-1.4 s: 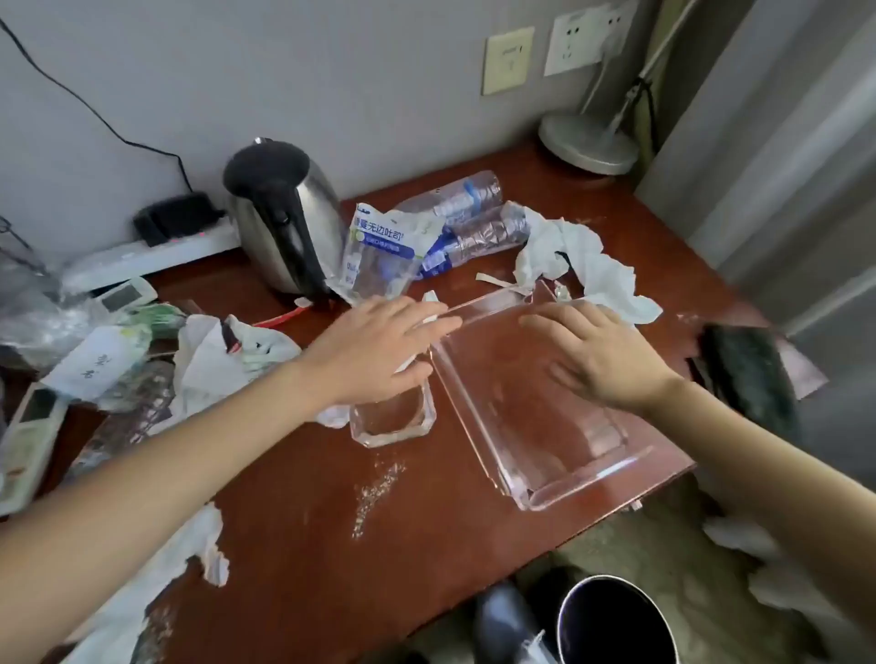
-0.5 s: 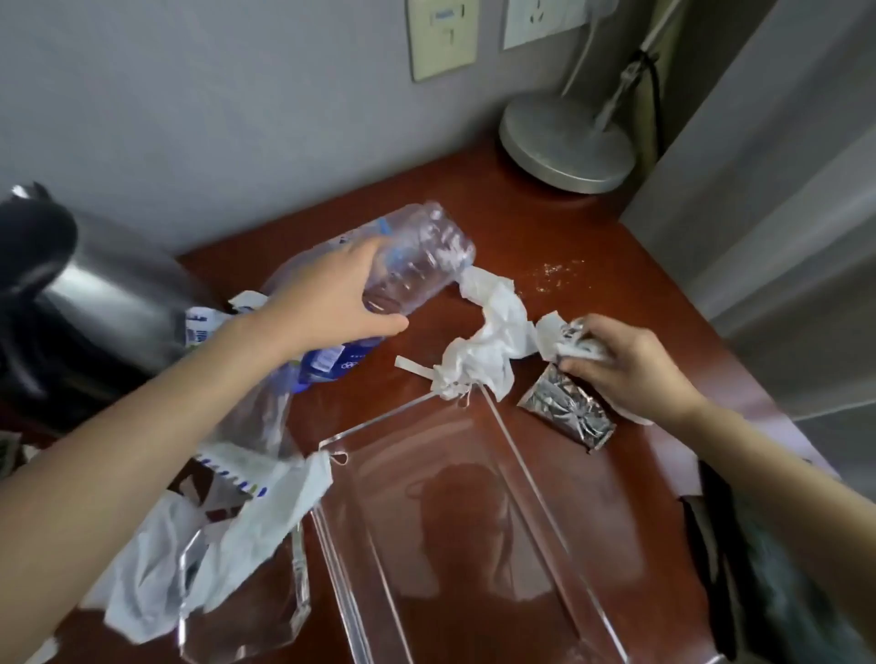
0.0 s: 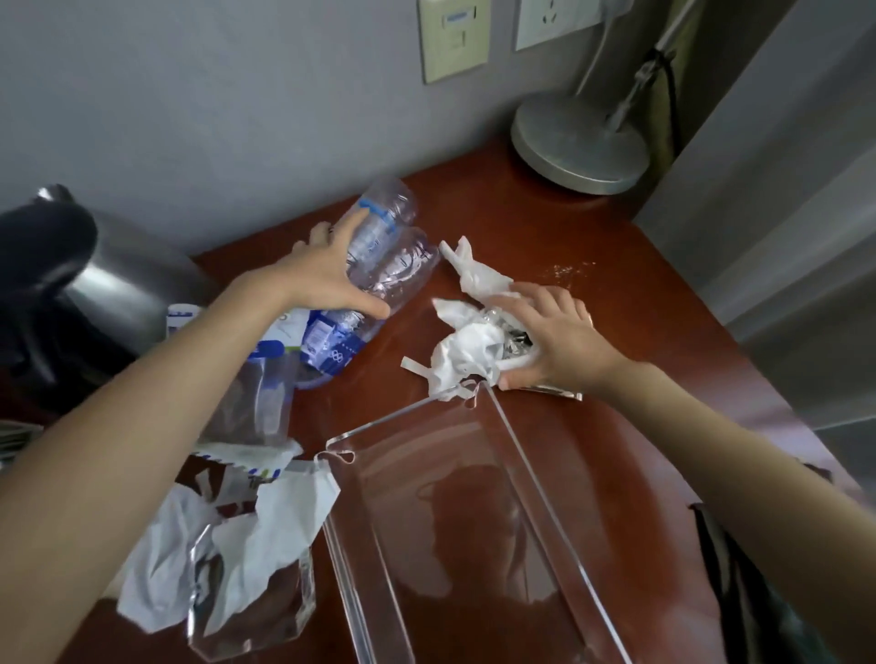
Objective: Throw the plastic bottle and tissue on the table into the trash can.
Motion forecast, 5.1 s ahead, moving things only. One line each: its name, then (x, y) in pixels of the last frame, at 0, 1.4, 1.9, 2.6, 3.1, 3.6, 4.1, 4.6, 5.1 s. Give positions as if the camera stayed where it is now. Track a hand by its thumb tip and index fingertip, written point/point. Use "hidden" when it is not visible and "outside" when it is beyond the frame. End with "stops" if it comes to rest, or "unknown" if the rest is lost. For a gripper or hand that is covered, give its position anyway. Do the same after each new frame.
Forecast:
plastic bottle with light blue label and blue cap: (359, 240) (347, 572) outside hidden hidden outside outside outside outside
plastic bottle with dark blue label: (367, 304) (412, 298) (395, 340) stops
crumpled white tissue with silver foil wrapper: (486, 345) outside outside outside outside outside outside outside outside
left hand: (391, 314)/(370, 208) (407, 585)/(362, 482) outside/(321, 593) unknown
right hand: (491, 383)/(489, 298) (642, 647)/outside outside unknown

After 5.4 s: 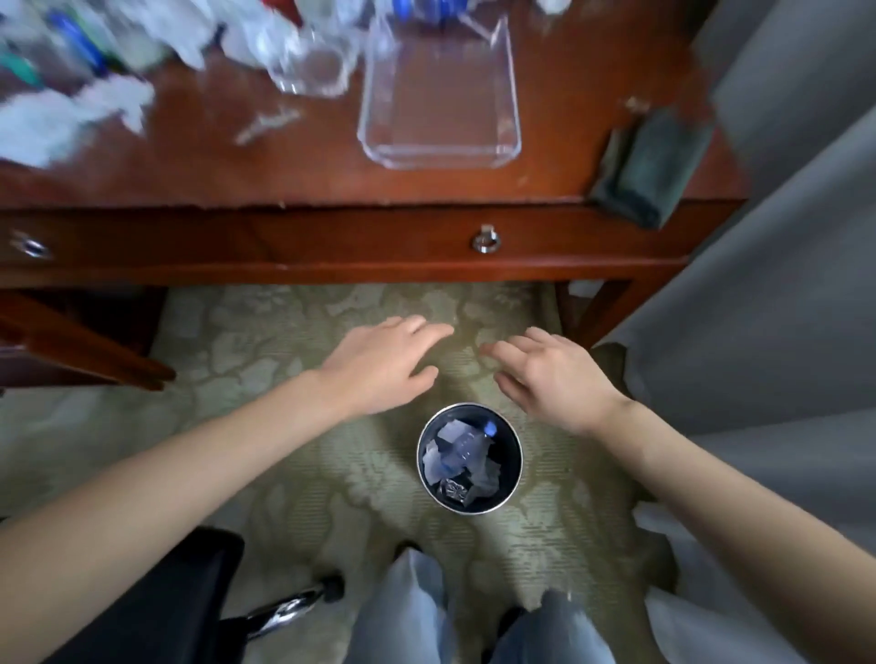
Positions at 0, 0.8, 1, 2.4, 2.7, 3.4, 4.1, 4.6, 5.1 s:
plastic bottle with dark blue label: (435, 7) (435, 7) (435, 7) outside (398, 2) outside outside outside outside
small white tissue scrap: (553, 5) (553, 5) (553, 5) outside (470, 28) outside outside (296, 42) hidden
thin white paper strip: (475, 26) (475, 26) (475, 26) (475, 26) outside outside hidden hidden hidden
crumpled white tissue: (256, 37) (256, 37) (256, 37) (256, 37) (256, 37) (256, 37) (256, 37) (237, 51) (168, 77)
left hand: (445, 356)/(459, 312) (450, 142)/(455, 98) (484, 91)/(487, 56) outside (389, 4)/outside outside outside outside outside
right hand: (500, 373)/(491, 356) (510, 168)/(500, 130) (541, 96)/(526, 97) outside (476, 26)/(466, 11) outside outside (271, 38)/(301, 2) (163, 80)/(215, 34)

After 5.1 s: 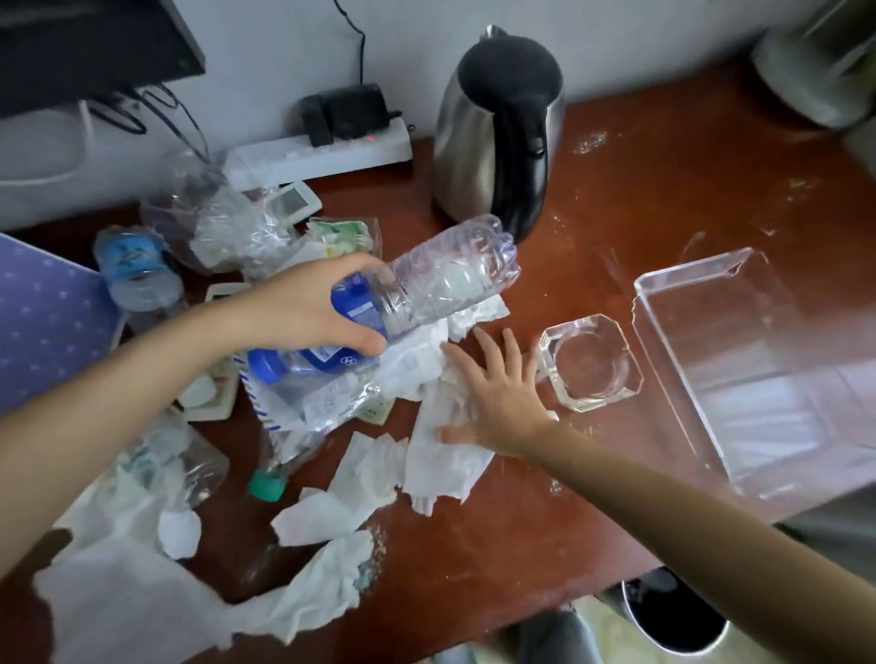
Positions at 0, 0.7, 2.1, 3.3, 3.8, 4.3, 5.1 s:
plastic bottle with dark blue label: (390, 297) (484, 319) (859, 601) (649, 549) (651, 575) stops
clear plastic bread bag with blue print: (335, 390) (413, 428) outside (648, 620) (651, 610) stops
thin white paper strip: hidden hidden hidden hidden (682, 532) (683, 557) (684, 596)
crumpled white tissue: (445, 438) (545, 436) outside (679, 603) stops
left hand: (391, 348)/(406, 281) (488, 392)/(522, 315) outside (690, 599)/(677, 558) (667, 558)/(682, 534) (665, 557)/(676, 529) (662, 559)/(666, 531)
right hand: (429, 435)/(444, 342) (540, 418)/(561, 406) outside (723, 548)/(718, 554) unknown

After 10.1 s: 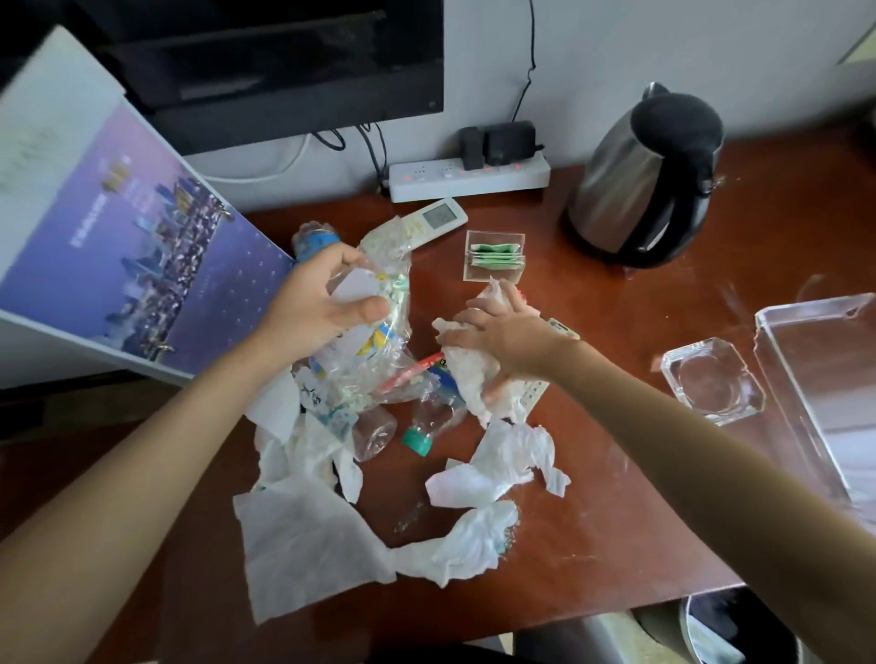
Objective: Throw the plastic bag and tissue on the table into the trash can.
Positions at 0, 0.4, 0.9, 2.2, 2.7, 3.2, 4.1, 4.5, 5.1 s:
large crumpled white tissue: (475, 359) (528, 359) (806, 428) outside outside (755, 646) (767, 649) (767, 649) hidden
thin red wrapper strip: (411, 372) (477, 302) (794, 322) outside outside (722, 580) hidden hidden hidden
plastic bottle with green cap: (449, 386) (491, 346) (800, 398) outside outside (744, 626) (728, 655) (728, 655) hidden
clear plastic bag with white label and yellow print: (367, 315) (379, 306) (696, 359) outside outside outside (711, 624) (731, 638) (731, 638)
grey TV remote control: (537, 376) (563, 395) hidden (563, 390) stops
left hand: (393, 303)/(380, 270) (408, 277)/(395, 242) (801, 348)/(755, 276) outside outside outside (728, 629)/(727, 618) (741, 641)/(732, 617) outside
right hand: (478, 397)/(437, 337) (516, 375)/(525, 321) (797, 428)/(822, 424) outside outside (758, 660)/(752, 631) (787, 635)/(774, 627) (774, 647)/(760, 632) outside

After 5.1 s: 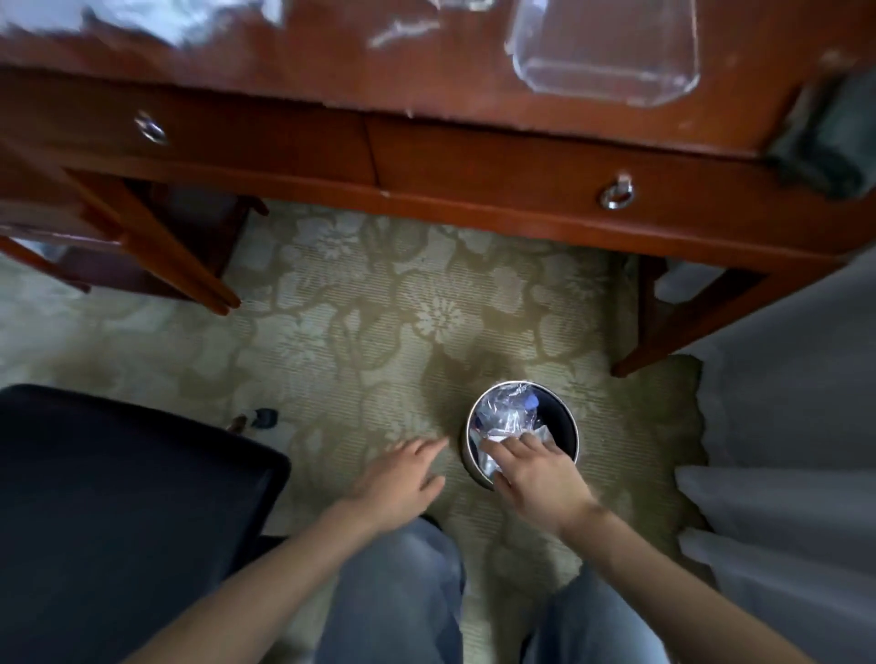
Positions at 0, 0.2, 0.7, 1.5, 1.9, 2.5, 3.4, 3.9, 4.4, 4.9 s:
long bunch of white tissues: (178, 14) (178, 14) (178, 14) (178, 14) outside outside outside outside outside outside
left hand: (446, 469)/(451, 427) (400, 454)/(405, 403) (259, 175)/(290, 134) outside outside outside outside outside outside outside
right hand: (497, 475)/(488, 454) (454, 474)/(443, 447) (345, 205)/(344, 202) outside outside outside outside outside outside outside

